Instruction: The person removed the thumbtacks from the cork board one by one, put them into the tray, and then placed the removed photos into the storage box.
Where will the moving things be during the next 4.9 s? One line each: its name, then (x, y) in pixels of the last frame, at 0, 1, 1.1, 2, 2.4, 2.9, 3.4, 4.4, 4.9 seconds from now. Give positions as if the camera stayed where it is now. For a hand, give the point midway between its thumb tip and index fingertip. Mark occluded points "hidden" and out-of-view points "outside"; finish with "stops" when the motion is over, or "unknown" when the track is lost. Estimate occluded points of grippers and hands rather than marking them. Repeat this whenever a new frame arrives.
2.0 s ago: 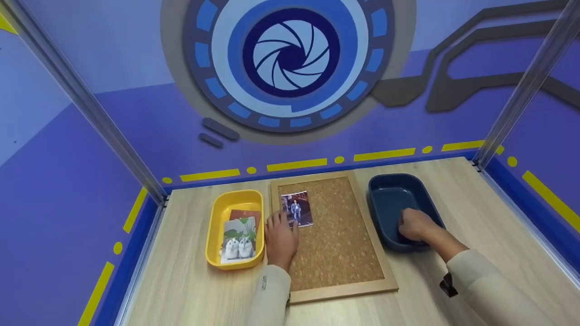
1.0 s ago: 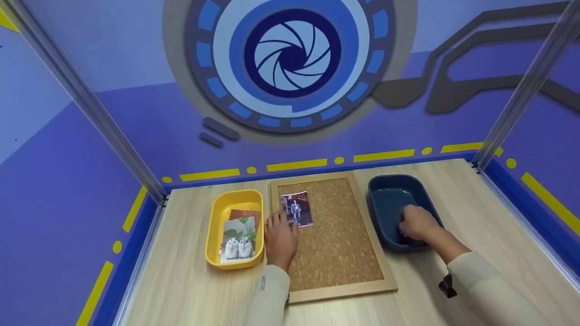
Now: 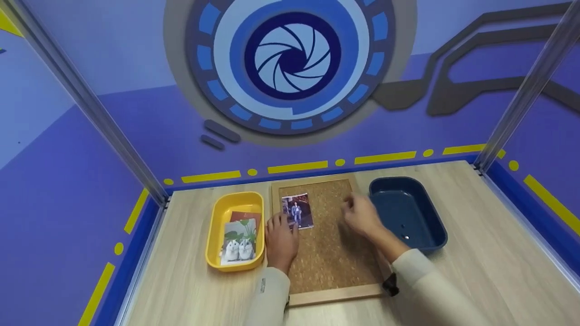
left hand: (295, 221) (295, 221) (295, 221) (295, 221) (297, 222) (301, 228) (273, 238) (223, 246) (228, 248)
right hand: (346, 207) (311, 217) stops

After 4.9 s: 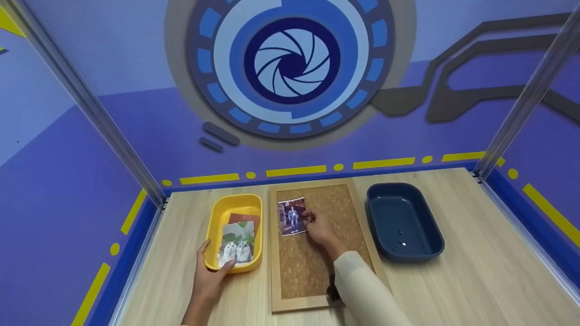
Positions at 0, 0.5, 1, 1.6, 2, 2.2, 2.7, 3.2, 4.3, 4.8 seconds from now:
photo of a person in a blue suit: (293, 216) (292, 215) (293, 216) (292, 215) (293, 215) (293, 216) (295, 217) (296, 221) (290, 219) (277, 221)
right hand: (309, 223) (309, 221) (308, 221) (309, 220) (308, 221) (309, 220) (312, 223) (312, 225) (306, 225) (293, 226)

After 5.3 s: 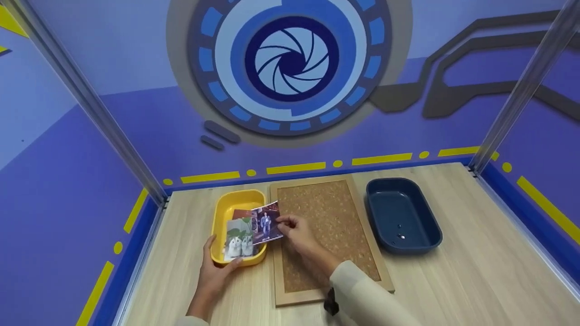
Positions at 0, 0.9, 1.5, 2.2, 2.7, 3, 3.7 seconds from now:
photo of a person in a blue suit: (266, 223) (248, 233) (241, 238) stops
right hand: (282, 227) (258, 235) (259, 234) (286, 223) (324, 241) (333, 250) (341, 252)

